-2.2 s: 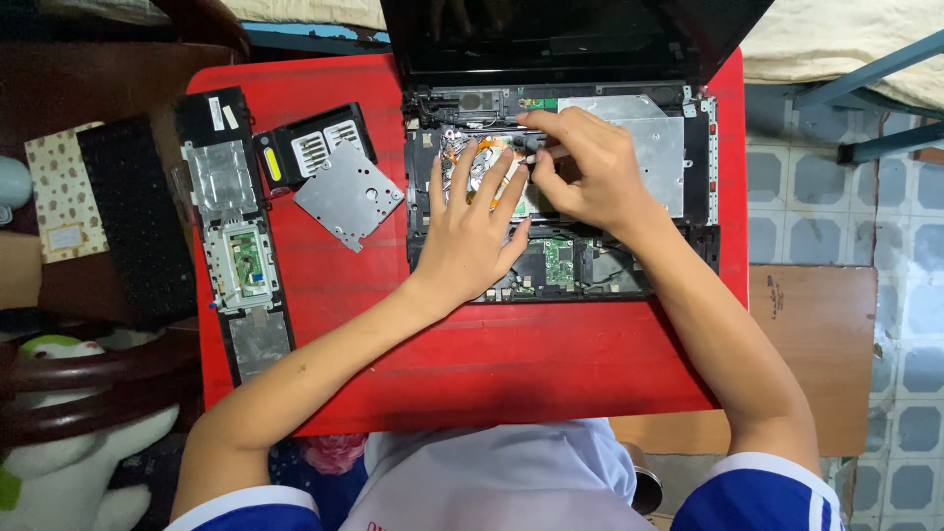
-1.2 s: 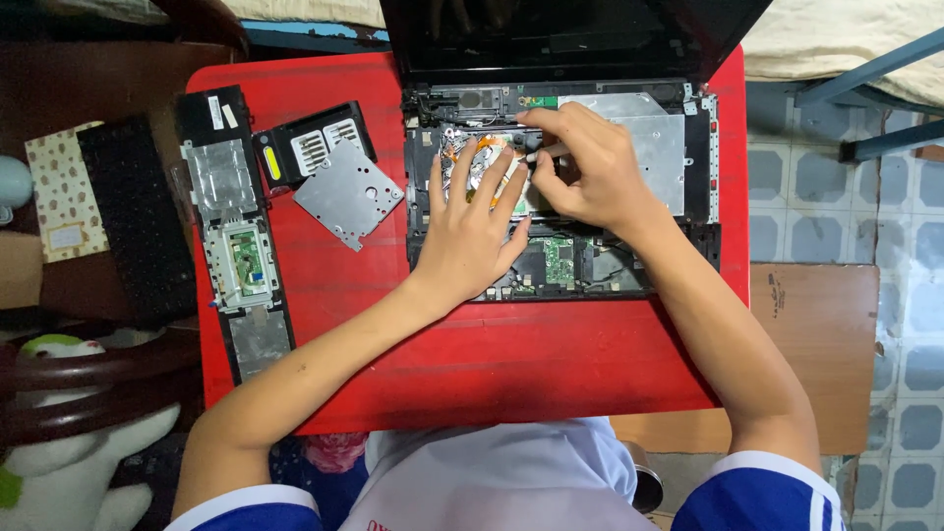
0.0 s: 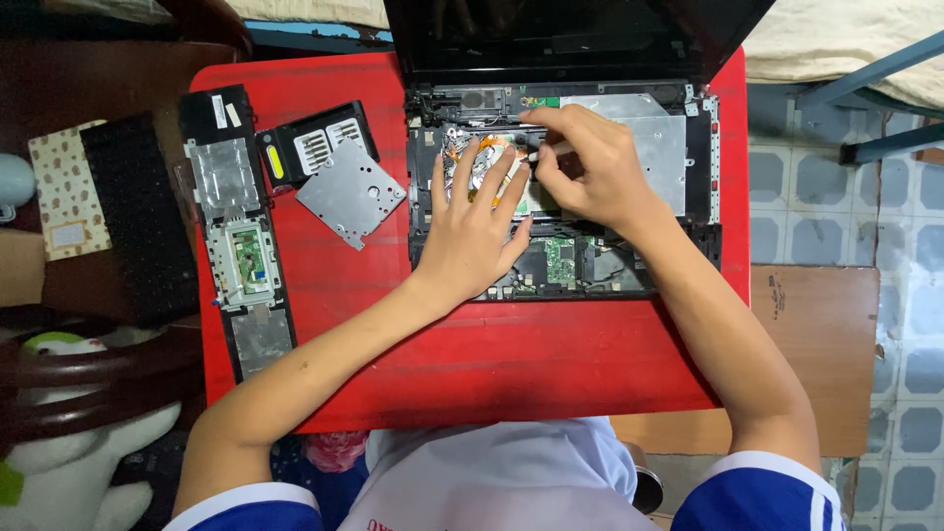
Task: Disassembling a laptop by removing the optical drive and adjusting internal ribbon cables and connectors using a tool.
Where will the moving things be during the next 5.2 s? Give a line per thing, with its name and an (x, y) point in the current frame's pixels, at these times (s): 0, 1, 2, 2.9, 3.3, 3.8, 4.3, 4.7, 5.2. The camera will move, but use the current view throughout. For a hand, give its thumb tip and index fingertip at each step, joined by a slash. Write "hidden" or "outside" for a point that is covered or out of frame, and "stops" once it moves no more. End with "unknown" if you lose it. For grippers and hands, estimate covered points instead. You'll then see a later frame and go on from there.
small white screwdriver: (538, 155) (540, 155) (539, 157) (568, 143) (609, 155) (571, 190) (549, 201) stops
left hand: (526, 216)/(524, 167) (528, 217)/(525, 169) (528, 217)/(525, 169) (533, 218)/(526, 166) (532, 216)/(529, 163) (527, 216)/(521, 153) (525, 218)/(517, 150) stops
right hand: (540, 143)/(523, 121) (538, 144)/(523, 125) (540, 140)/(524, 123) (556, 129)/(548, 113) (585, 145)/(585, 117) (546, 182)/(542, 161) (535, 193)/(528, 183) (540, 201)/(527, 174) (537, 203)/(524, 181)

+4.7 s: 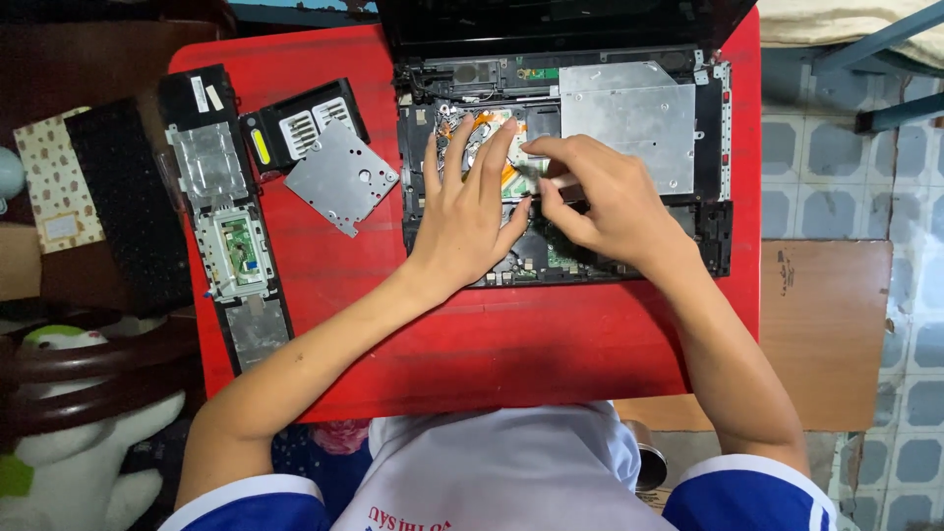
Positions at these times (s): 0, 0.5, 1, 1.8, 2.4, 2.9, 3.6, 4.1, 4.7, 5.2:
small white screwdriver: (561, 183) (554, 183) (559, 183) (574, 176) (552, 187) (535, 184) (552, 185) (522, 182) stops
right hand: (538, 181)/(524, 153) (535, 184)/(521, 160) (537, 185)/(527, 164) (548, 181)/(534, 150) (537, 184)/(525, 163) (535, 185)/(527, 175) (536, 180)/(523, 169) (523, 187)/(513, 176) stops

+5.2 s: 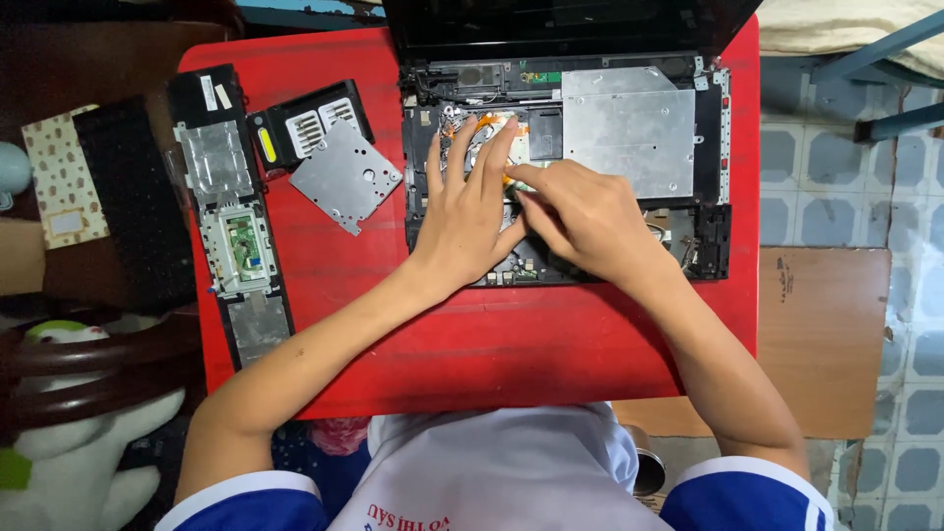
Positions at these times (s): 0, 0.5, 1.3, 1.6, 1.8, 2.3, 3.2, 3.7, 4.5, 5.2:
orange ribbon cable: (507, 178) (507, 178) (507, 178) (507, 178) (507, 178) (507, 178) (503, 172) (491, 174) stops
left hand: (530, 204)/(512, 124) (533, 205)/(512, 123) (532, 207)/(512, 123) (530, 203)/(518, 123) (531, 206)/(515, 124) (529, 206)/(511, 122) (518, 207)/(512, 129) (426, 118)/(437, 110) (434, 123)/(445, 117) (418, 123)/(441, 108)
right hand: (524, 193)/(511, 177) (526, 190)/(513, 172) (526, 193)/(515, 173) (526, 199)/(514, 167) (526, 198)/(517, 177) (526, 194)/(516, 180) (527, 198)/(509, 169) (529, 199)/(514, 167) (512, 187)/(511, 176) (456, 129)/(460, 113)

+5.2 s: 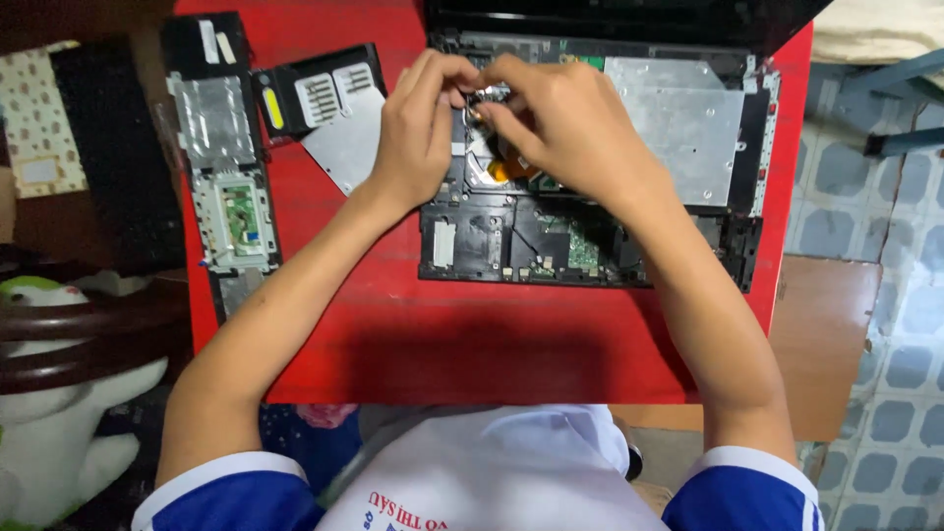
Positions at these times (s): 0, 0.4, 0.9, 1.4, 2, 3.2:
left hand: (445, 97)/(474, 84) (445, 92)/(476, 80) (441, 98)/(476, 77) (441, 95)/(475, 83) (445, 96)/(475, 80) (484, 110)/(478, 72)
right hand: (488, 109)/(494, 91) (478, 106)/(474, 91) (478, 114)/(484, 96) (497, 131)/(477, 92) (511, 108)/(497, 76) (507, 103)/(486, 71)

